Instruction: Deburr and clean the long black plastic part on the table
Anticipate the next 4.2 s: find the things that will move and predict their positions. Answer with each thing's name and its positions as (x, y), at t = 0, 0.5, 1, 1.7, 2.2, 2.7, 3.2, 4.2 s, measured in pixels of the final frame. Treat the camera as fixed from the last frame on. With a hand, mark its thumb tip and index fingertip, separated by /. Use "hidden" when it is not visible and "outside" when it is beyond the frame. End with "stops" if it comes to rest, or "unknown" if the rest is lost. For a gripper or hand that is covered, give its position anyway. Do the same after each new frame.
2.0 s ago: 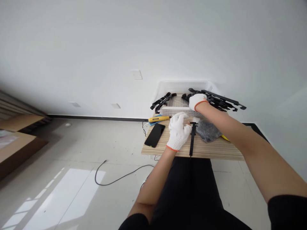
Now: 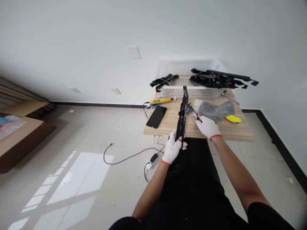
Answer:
black caliper: (194, 113) (205, 97) (198, 96) (197, 93) (197, 93) (200, 84) (202, 83) (198, 104)
left hand: (182, 138)/(179, 131) (181, 139)/(177, 131) (180, 142)/(177, 134) stops
right hand: (198, 120)/(198, 122) (206, 107)/(215, 111) (205, 104)/(212, 105) (207, 99)/(213, 97) (202, 99)/(213, 97) (208, 90)/(220, 91) (209, 87)/(221, 88) (204, 107)/(212, 109)

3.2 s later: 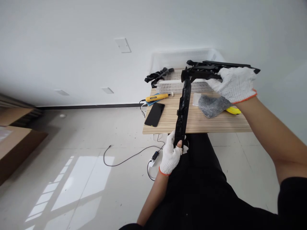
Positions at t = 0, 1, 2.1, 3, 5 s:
black caliper: (201, 75) (198, 97) (183, 107) (197, 100) (201, 101)
left hand: (180, 140)/(177, 130) (182, 141)/(177, 131) (184, 139)/(178, 128) (185, 147)/(179, 134) (184, 148)/(180, 135)
right hand: (209, 78)/(222, 79) (205, 100)/(214, 101) (182, 122)/(190, 126) (202, 102)/(210, 103) (204, 105)/(211, 106)

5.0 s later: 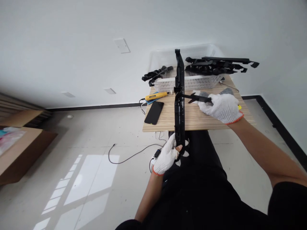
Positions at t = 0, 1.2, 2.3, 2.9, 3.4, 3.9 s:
long black plastic part: (180, 102) (181, 103) (180, 87) (180, 87) (180, 87) (180, 90)
black caliper: (197, 98) (192, 113) (189, 108) (189, 107) (188, 114) (204, 99)
left hand: (182, 145)/(178, 132) (183, 145)/(179, 132) (181, 124)/(181, 119) (181, 125)/(180, 118) (180, 124)/(173, 112) (180, 123)/(178, 115)
right hand: (201, 102)/(209, 103) (197, 115)/(207, 117) (196, 109)/(199, 106) (193, 110)/(198, 101) (194, 114)/(195, 111) (207, 107)/(204, 112)

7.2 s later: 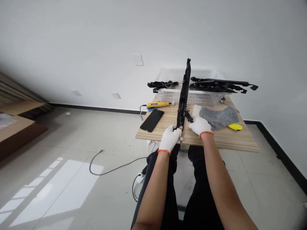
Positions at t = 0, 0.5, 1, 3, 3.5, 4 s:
long black plastic part: (184, 94) (185, 90) (184, 89) (185, 90) (185, 88) (184, 90)
black caliper: (189, 118) (198, 111) (191, 112) (199, 113) (197, 105) (193, 112)
left hand: (184, 127)/(180, 131) (182, 122)/(179, 122) (181, 124)/(178, 121) (180, 124)/(173, 117) stops
right hand: (191, 125)/(193, 123) (200, 123)/(198, 122) (200, 115)/(197, 123) (205, 118)/(206, 122) (205, 115)/(203, 113) (202, 117)/(199, 119)

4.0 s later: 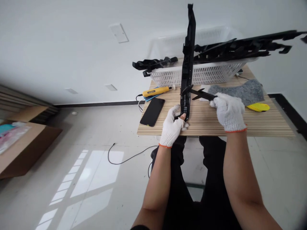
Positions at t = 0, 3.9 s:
black caliper: (202, 95) (204, 74)
right hand: (215, 100)/(211, 103) (215, 79)/(212, 83)

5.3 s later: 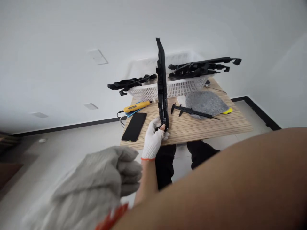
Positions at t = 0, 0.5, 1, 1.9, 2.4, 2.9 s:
black caliper: (191, 111) (191, 111) (185, 109) (185, 101) (170, 95) (173, 94)

